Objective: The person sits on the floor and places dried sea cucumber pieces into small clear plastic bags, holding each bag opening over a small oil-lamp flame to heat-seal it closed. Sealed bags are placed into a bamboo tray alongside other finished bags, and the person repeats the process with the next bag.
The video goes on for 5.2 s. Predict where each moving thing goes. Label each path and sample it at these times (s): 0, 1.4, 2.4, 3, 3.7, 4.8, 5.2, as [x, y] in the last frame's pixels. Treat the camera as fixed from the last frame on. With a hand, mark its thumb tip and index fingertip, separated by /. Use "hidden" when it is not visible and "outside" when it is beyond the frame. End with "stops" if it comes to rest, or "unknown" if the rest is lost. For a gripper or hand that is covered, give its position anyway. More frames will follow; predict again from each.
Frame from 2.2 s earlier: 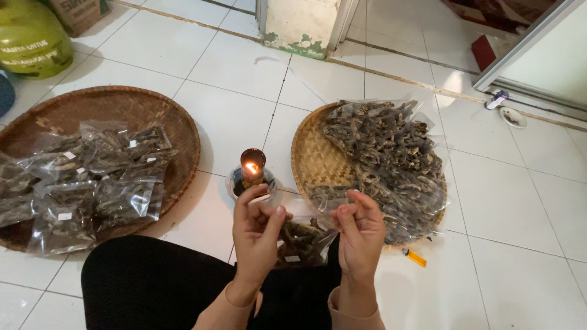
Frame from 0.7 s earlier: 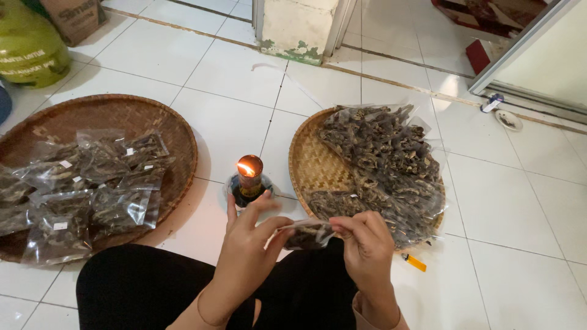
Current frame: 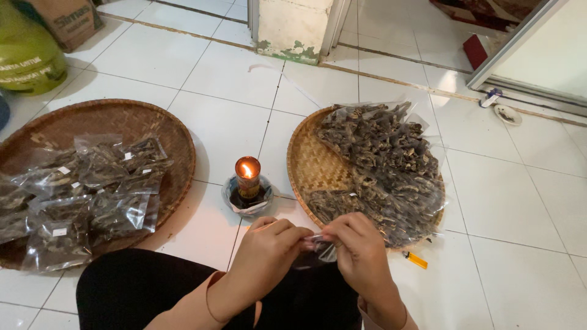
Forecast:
clear bag of dried sea cucumber: [314, 251] [310, 272] [300, 271] [269, 235] [254, 234] [248, 223] [249, 224]
left hand: [309, 244]/[309, 236] [298, 266]/[300, 258] [295, 285]/[290, 258] [260, 226]/[259, 226] [240, 205]/[239, 206] [221, 208]/[221, 210] [218, 208]/[221, 211]
right hand: [328, 232]/[325, 226] [315, 270]/[311, 252] [311, 268]/[306, 260] [297, 220]/[292, 201] [262, 199]/[258, 202] [258, 191]/[255, 193] [258, 189]/[255, 192]

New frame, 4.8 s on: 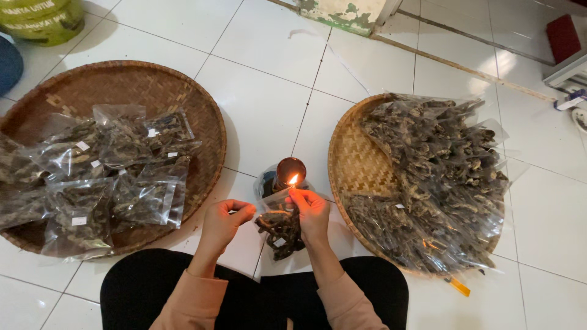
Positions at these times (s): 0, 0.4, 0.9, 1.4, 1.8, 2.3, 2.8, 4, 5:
clear bag of dried sea cucumber: [281, 227] [281, 228] [284, 227] [287, 222] [290, 220] [293, 221] [295, 220] [305, 216] [312, 215]
left hand: [252, 208]/[251, 208] [249, 207]/[251, 209] [252, 206]/[253, 208] [257, 201]/[258, 202] [261, 195]/[263, 195] [264, 197]/[266, 195] [268, 195]/[270, 194] [276, 195]/[277, 192] [283, 191]/[284, 189]
right hand: [294, 192]/[290, 192] [295, 191]/[291, 193] [296, 189]/[294, 192] [305, 189]/[301, 189] [309, 187]/[307, 187] [311, 188]/[309, 187] [315, 186]/[313, 186] [326, 184]/[324, 184] [335, 182]/[333, 184]

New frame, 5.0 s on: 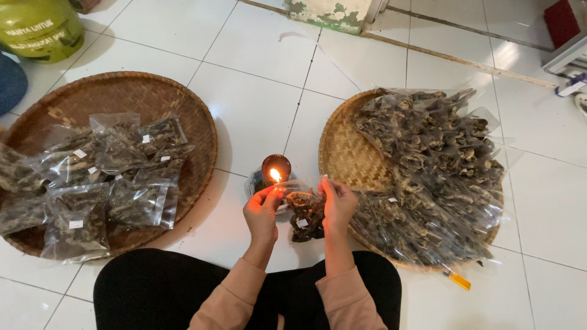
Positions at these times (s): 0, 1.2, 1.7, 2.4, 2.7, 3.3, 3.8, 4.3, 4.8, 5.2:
clear bag of dried sea cucumber: [305, 213] [308, 213] [308, 213] [300, 213] [297, 212] [288, 211] [278, 213] [272, 217] [283, 211] [289, 209]
left hand: [275, 190]/[277, 188] [277, 188]/[280, 187] [277, 187]/[280, 186] [266, 188]/[271, 187] [264, 185]/[269, 187] [253, 188]/[258, 189] [241, 195]/[244, 195] [232, 203]/[235, 203] [247, 188]/[251, 189] [255, 186]/[259, 186]
right hand: [327, 180]/[326, 181] [330, 180]/[327, 182] [330, 179]/[326, 182] [320, 178]/[319, 179] [317, 177]/[315, 179] [306, 177]/[305, 179] [294, 179]/[291, 181] [284, 181]/[281, 185] [301, 176]/[299, 177] [308, 175]/[306, 177]

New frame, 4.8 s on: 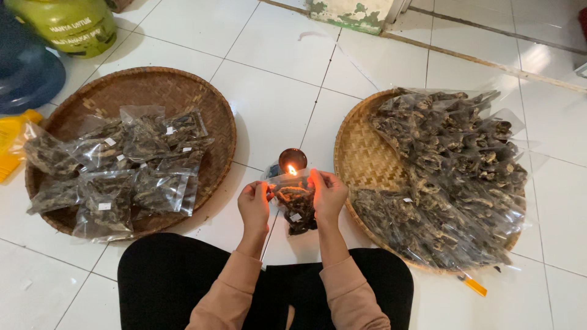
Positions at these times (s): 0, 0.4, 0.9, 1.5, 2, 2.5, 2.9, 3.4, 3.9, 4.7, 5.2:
clear bag of dried sea cucumber: [296, 204] [303, 204] [311, 203] [322, 202] [352, 206] [389, 252] [386, 255] [379, 253] [366, 249] [355, 249] [346, 257]
left hand: [263, 181]/[266, 182] [271, 179]/[274, 180] [280, 176]/[285, 178] [292, 178]/[298, 177] [299, 215]/[304, 213] [398, 258]/[404, 236] [384, 247]/[394, 239] [374, 266]/[371, 237] [336, 236]/[336, 232] [323, 242]/[317, 223] [332, 249]/[330, 239]
right hand: [315, 171]/[313, 172] [322, 170]/[321, 172] [333, 170]/[331, 172] [346, 171]/[343, 174] [384, 189]/[381, 188] [393, 236]/[397, 237] [395, 240]/[400, 239] [403, 238]/[406, 236] [411, 236]/[411, 232] [398, 227]/[394, 223] [378, 232]/[378, 228]

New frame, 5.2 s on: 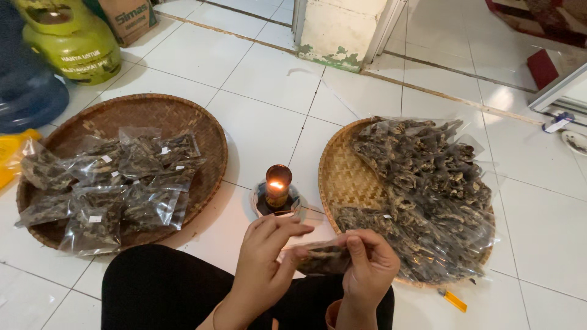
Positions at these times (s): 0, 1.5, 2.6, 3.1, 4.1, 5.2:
clear bag of dried sea cucumber: [323, 258] [325, 259] [325, 266] [323, 266] [118, 153] [118, 155]
clear bag of dried sea cucumber: [360, 220] [360, 220] [360, 220] [360, 220] [363, 233] [344, 272]
left hand: [308, 245]/[307, 236] [314, 250]/[312, 241] [314, 273]/[306, 260] [318, 275]/[306, 260] [118, 146]/[99, 135] [351, 257]/[349, 244]
right hand: [354, 237]/[353, 233] [362, 240]/[361, 236] [354, 256]/[376, 243] [345, 256]/[368, 246] [374, 243]/[378, 227] [379, 242]/[367, 231]

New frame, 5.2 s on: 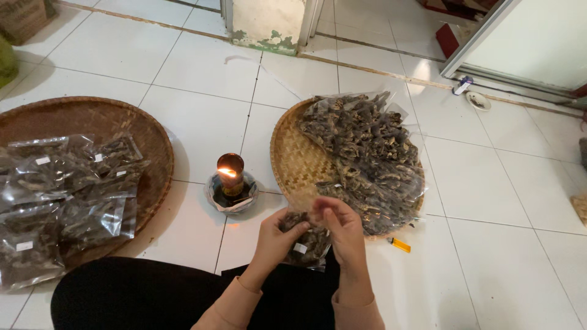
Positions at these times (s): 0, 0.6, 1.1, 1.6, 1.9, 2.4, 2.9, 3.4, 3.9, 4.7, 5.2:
clear bag of dried sea cucumber: [305, 240] [259, 216] [251, 202] [241, 204] [237, 218] [236, 211] [239, 219] [246, 228] [245, 232] [227, 218] [250, 235]
left hand: [308, 225]/[305, 214] [235, 189]/[243, 185] [233, 189]/[233, 189] [224, 201]/[224, 188] [223, 195]/[221, 191] [218, 202]/[222, 187] [220, 210]/[220, 200] [241, 228]/[237, 224] [239, 228]/[238, 223] [216, 220]/[217, 220] [243, 224]/[240, 224]
right hand: [329, 205]/[319, 198] [285, 189]/[280, 189] [280, 182]/[285, 178] [270, 193]/[266, 186] [266, 196]/[265, 189] [264, 197]/[261, 187] [267, 203]/[267, 205] [261, 221]/[260, 204] [252, 224]/[247, 217] [305, 193]/[302, 193] [262, 217]/[263, 215]

